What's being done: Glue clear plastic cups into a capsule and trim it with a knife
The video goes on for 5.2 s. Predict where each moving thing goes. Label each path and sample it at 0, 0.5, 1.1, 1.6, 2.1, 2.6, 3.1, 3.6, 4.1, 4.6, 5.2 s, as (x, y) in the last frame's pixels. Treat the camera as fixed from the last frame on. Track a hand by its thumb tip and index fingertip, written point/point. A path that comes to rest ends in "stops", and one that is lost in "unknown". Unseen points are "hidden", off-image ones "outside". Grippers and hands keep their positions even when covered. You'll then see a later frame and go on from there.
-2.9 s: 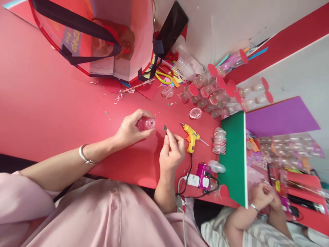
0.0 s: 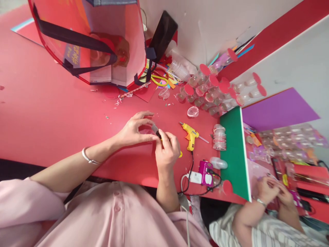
clear plastic cup capsule: (148, 129) (148, 137) (149, 140) (144, 122) (141, 116) stops
yellow and black utility knife: (159, 135) (154, 136) (167, 130) (167, 121) (153, 124) (152, 122) (152, 122) (157, 121) (151, 122) stops
left hand: (157, 139)/(155, 127) (153, 127)/(150, 129) (146, 114)/(141, 121) (150, 125)/(149, 115) (147, 120)/(146, 110) (147, 120)/(145, 111) (147, 119)/(144, 110) (147, 120)/(144, 111) (146, 119)/(143, 111) stops
right hand: (157, 136)/(159, 130) (151, 138)/(154, 132) (165, 132)/(167, 126) (165, 123)/(167, 116) (152, 126)/(150, 118) (156, 126)/(149, 117) (155, 125)/(150, 117) (159, 124)/(156, 117) (154, 126)/(150, 118) stops

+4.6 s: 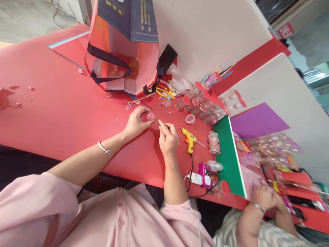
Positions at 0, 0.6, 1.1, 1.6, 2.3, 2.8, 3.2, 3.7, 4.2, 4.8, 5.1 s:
left hand: (153, 121)/(150, 114) (152, 122)/(150, 115) (150, 122)/(150, 115) (160, 125)/(155, 114) stops

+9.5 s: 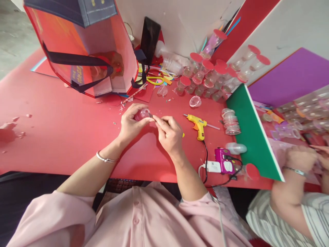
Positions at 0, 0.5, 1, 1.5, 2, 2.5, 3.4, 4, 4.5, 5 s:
clear plastic cup capsule: (144, 114) (144, 114) (145, 115) (142, 122) (142, 122) (142, 122) (145, 115) stops
left hand: (156, 120)/(148, 109) (156, 120)/(148, 110) (156, 118)/(149, 111) (146, 114)/(144, 118) (151, 116)/(149, 120) (140, 103)/(145, 113) (151, 120)/(149, 110) (151, 120)/(150, 109) (152, 119)/(148, 109) (154, 118)/(148, 108)

